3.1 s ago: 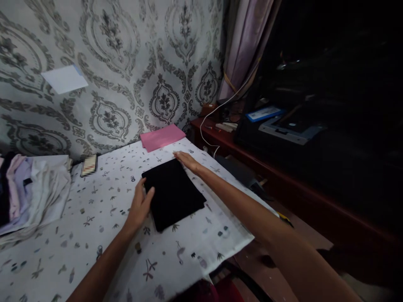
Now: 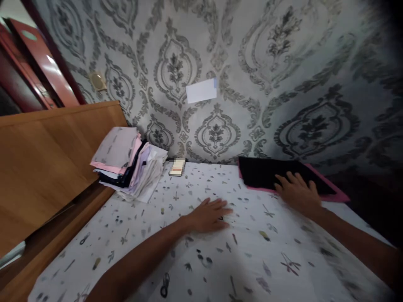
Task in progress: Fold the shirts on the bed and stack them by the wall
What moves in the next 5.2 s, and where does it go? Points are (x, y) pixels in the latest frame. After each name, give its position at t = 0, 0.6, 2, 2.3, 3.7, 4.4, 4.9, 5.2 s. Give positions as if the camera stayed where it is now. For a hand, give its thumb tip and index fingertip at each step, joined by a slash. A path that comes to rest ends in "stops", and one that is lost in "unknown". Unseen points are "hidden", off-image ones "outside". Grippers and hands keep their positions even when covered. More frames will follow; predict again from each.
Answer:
folded black shirt: (280, 174) (273, 178) stops
grey printed T-shirt: (116, 147) (105, 148) (150, 299) outside (192, 255) (181, 261) (186, 270) (186, 263)
left hand: (229, 226)/(234, 212) (103, 165)/(112, 162) (140, 245)/(145, 242) (133, 256)/(130, 257) unknown
right hand: (277, 183)/(275, 177) (252, 269)/(244, 253) (182, 281)/(182, 272) (195, 281)/(194, 280) (262, 246)/(262, 226) (237, 293)/(225, 284) (241, 296)/(231, 284) (242, 286)/(238, 287)

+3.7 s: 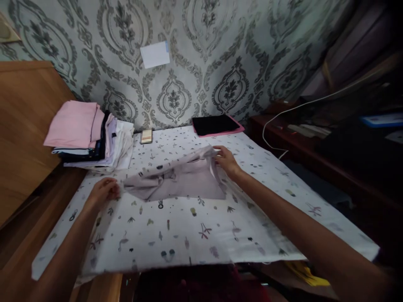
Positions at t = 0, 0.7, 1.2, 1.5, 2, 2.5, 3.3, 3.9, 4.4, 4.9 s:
grey printed T-shirt: (176, 180) (171, 177) (175, 185) (174, 183) (173, 183) (171, 174) (171, 175) (171, 178) (171, 187) (173, 188)
right hand: (212, 157)/(211, 149) (203, 177)/(197, 178) (205, 183)/(200, 182) (205, 179)/(203, 182) (200, 161)/(201, 161) (186, 131)/(188, 132) (218, 206)/(219, 213) (177, 221)/(176, 201) (208, 215)/(209, 222) (222, 194)/(222, 195)

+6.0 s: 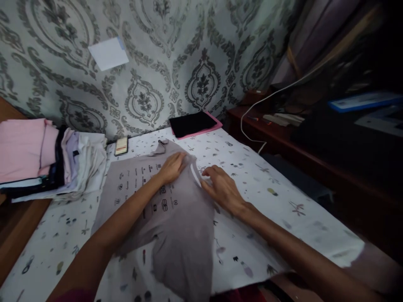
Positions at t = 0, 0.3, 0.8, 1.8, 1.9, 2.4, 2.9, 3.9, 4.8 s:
grey printed T-shirt: (161, 206) (157, 205) (156, 199) (160, 199) (160, 200) (158, 200) (149, 201) (142, 207) (138, 208)
left hand: (185, 163)/(188, 157) (143, 169)/(143, 162) (124, 170)/(126, 165) (158, 159)/(160, 152) (158, 157)/(158, 151) (150, 170)/(151, 162) (157, 209)/(162, 192) (152, 227)/(159, 210) (179, 249)/(176, 257)
right hand: (201, 179)/(200, 176) (171, 167)/(172, 159) (174, 159)/(173, 157) (162, 132)/(160, 132) (163, 134)/(161, 133) (179, 156)/(177, 150) (179, 200)/(175, 188) (193, 285)/(197, 283) (189, 276)/(185, 243)

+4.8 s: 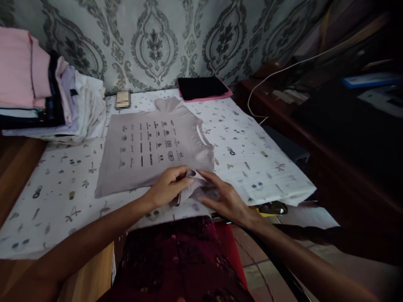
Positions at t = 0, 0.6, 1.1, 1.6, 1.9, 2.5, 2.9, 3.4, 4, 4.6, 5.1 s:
grey printed T-shirt: (156, 147) (156, 148) (152, 148) (154, 149) (153, 150) (156, 146) (157, 147) (159, 152) (155, 159) (157, 155) (158, 158)
left hand: (195, 178)/(190, 184) (176, 193)/(180, 183) (156, 181)/(161, 182) (114, 186)/(115, 189) (164, 192)/(167, 186) (157, 166)/(159, 157) (125, 156)/(119, 146) (133, 130)/(128, 123) (126, 113)/(127, 114) (118, 117)/(121, 118) (117, 128)/(122, 130)
right hand: (200, 196)/(195, 178) (207, 179)/(208, 184) (213, 203)/(206, 197) (184, 207)/(176, 202) (186, 194)/(179, 200) (171, 180)/(166, 179) (165, 196)/(154, 182) (176, 125)/(173, 121) (175, 101)/(174, 99) (189, 99)/(191, 95) (193, 132)/(191, 133)

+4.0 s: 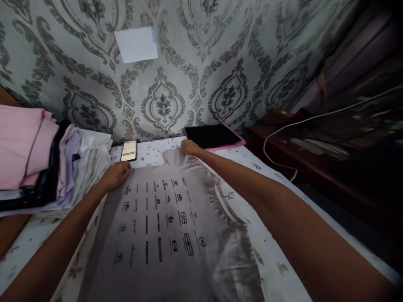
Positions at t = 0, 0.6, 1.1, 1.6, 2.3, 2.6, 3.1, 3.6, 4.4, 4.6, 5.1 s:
grey printed T-shirt: (161, 231) (165, 242) (167, 250) (166, 252) (171, 241) (168, 239) (173, 249) (173, 253) (171, 255) (170, 255) (164, 228)
left hand: (129, 171)/(130, 170) (118, 183)/(122, 180) (115, 198)/(121, 195) (107, 204)/(116, 201) (149, 195)/(147, 182) (129, 193)/(124, 181) (169, 224)/(174, 223) (199, 242)/(200, 223) outside outside (104, 257)/(105, 238)
right hand: (182, 153)/(181, 149) (203, 164)/(206, 162) (214, 213)/(212, 216) (218, 221)/(214, 223) (188, 188)/(186, 175) (199, 184)/(199, 172) (200, 204)/(195, 185) (201, 203)/(196, 185) outside outside (217, 203)/(221, 208)

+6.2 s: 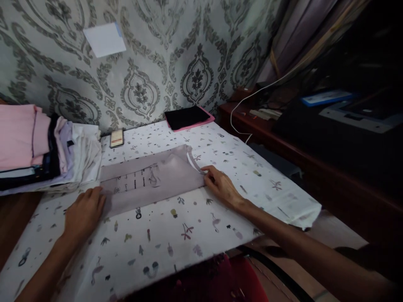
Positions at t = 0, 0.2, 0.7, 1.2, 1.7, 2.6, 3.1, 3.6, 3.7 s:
left hand: (107, 193)/(106, 191) (134, 177)/(136, 175) (151, 170)/(151, 171) (148, 172)/(148, 172) (169, 164)/(173, 163) (173, 164)/(176, 161) (173, 164)/(176, 161) (172, 162)/(176, 159) (172, 159)/(174, 156)
right hand: (206, 176)/(200, 171) (206, 176)/(201, 172) (179, 155)/(178, 156) (178, 152)/(176, 154) (202, 161)/(204, 168) (222, 181)/(217, 182) (213, 181)/(210, 183) stops

